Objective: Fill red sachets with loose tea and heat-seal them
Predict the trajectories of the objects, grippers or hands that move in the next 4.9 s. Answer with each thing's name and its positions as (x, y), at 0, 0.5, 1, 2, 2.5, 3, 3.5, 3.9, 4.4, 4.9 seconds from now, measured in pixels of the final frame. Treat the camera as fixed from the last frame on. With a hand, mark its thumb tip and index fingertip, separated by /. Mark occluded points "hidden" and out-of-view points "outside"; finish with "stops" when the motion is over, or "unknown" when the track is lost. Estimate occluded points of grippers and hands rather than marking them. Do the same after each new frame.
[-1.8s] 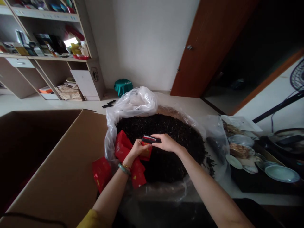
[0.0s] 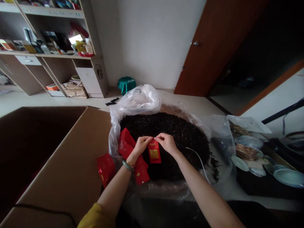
red sachet with gold label: (154, 151) (152, 139) (129, 121) stops
red sachet with gold label: (142, 172) (142, 172) (142, 172) (143, 168) (144, 168) (144, 167) (154, 147) stops
left hand: (153, 138)/(153, 141) (139, 131)/(141, 127) (134, 133)/(125, 127) (132, 133)/(130, 128) (133, 133)/(130, 127) (133, 133)/(131, 127) (143, 133)/(141, 127) (155, 140)/(151, 145) stops
right hand: (153, 137)/(154, 140) (157, 127)/(156, 129) (143, 162)/(144, 154) (143, 158)/(144, 161) (144, 154)/(141, 155) (144, 152)/(142, 155) (160, 141)/(158, 142) (159, 140)/(154, 132) (157, 141)/(152, 134) (157, 142)/(152, 138)

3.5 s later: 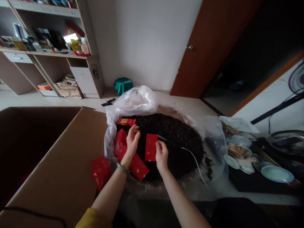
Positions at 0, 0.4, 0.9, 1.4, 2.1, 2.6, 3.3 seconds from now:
red sachet with gold label: (151, 148) (150, 147) (150, 148) (150, 148) (150, 150) (153, 139) (152, 142)
left hand: (140, 133)/(138, 128) (151, 141)/(148, 146) (151, 141)/(147, 147) (151, 141)/(148, 146) (150, 143)/(151, 145) (149, 138)/(149, 138) (143, 133)/(146, 135)
right hand: (157, 142)/(155, 142) (155, 141)/(151, 133) (154, 142)/(149, 135) (153, 142)/(149, 139) (154, 144)/(150, 140) (158, 138)/(158, 140) (149, 147)/(149, 146)

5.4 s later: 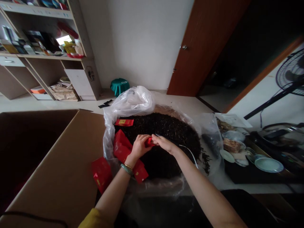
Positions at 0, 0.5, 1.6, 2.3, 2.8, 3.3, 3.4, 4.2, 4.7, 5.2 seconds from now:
red sachet with gold label: (150, 142) (149, 140) (146, 140) stops
handful of loose dark tea: hidden hidden (153, 132) (153, 134) (152, 135) (147, 135) stops
left hand: (151, 145)/(152, 137) (150, 144)/(149, 135) (150, 143)/(147, 134) (149, 144)/(148, 134) (149, 143)/(147, 135) (149, 143)/(145, 134) stops

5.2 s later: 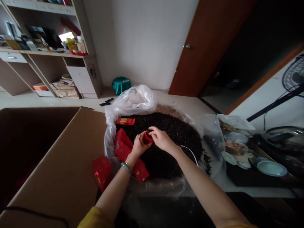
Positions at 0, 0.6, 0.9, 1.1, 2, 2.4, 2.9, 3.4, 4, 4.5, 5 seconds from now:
red sachet with gold label: (146, 139) (147, 140) (147, 139) (147, 139) (151, 135) (149, 138) (150, 144) (148, 143) (148, 144) (146, 146) (145, 143)
left hand: (150, 142)/(147, 132) (151, 144)/(148, 134) (151, 144)/(149, 135) (151, 143)/(149, 134) (151, 143)/(147, 131) (150, 142)/(150, 134) (154, 143)/(152, 139) (149, 135)/(149, 139) (149, 137)/(145, 137) (149, 137)/(149, 137) (151, 138)/(149, 137)
right hand: (152, 135)/(146, 130) (150, 136)/(147, 137) (149, 137)/(147, 136) (149, 136)/(148, 136) (154, 132)/(155, 138) (150, 132)/(152, 137) (148, 136)/(150, 140) (151, 136)/(151, 136) (150, 136)/(151, 135) (149, 136)/(150, 137) (160, 142)/(159, 133)

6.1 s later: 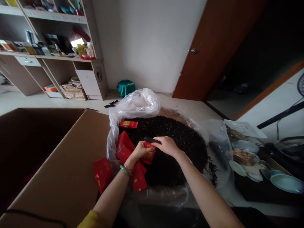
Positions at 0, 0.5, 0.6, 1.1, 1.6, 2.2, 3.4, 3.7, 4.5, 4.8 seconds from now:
black handheld heat sealer: (153, 141) (154, 141) (153, 141) (152, 143) (151, 143) (157, 138) (172, 150) stops
red sachet with gold label: (149, 153) (149, 155) (148, 154) (147, 153) (147, 153) (147, 148) (128, 124) stops
red sachet with gold label: (139, 177) (139, 177) (139, 177) (139, 177) (139, 177) (139, 177) (149, 160) (151, 148) (152, 155) (153, 158)
left hand: (156, 148)/(154, 147) (150, 141)/(151, 138) (150, 141)/(151, 139) (150, 141)/(150, 139) (150, 141)/(150, 140) (152, 142)/(149, 139) (135, 132)/(128, 128) (154, 145)/(154, 142) (157, 149)/(152, 153) (156, 151)/(154, 155)
right hand: (152, 144)/(151, 141) (153, 144)/(151, 141) (153, 144)/(151, 141) (151, 144)/(151, 142) (151, 145)/(152, 145) (155, 141)/(156, 137) (155, 159)/(156, 160) (158, 152)/(158, 151) (156, 149)/(153, 141) (154, 147)/(154, 147)

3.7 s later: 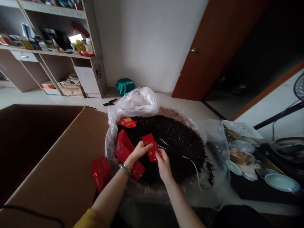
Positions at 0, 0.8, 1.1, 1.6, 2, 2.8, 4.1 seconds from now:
red sachet with gold label: (151, 147) (151, 154) (152, 156) (159, 150) (155, 146) (157, 148) (153, 145)
left hand: (153, 143)/(154, 141) (156, 148)/(151, 152) (155, 150)/(153, 153) (155, 146)/(154, 147) (150, 138)/(150, 142) (151, 138)/(154, 141) (153, 149)/(154, 139)
right hand: (157, 151)/(157, 150) (155, 148)/(152, 139) (153, 146)/(153, 146) (159, 149)/(156, 147) (157, 151)/(155, 149) (161, 147)/(155, 145) (154, 136)/(151, 147)

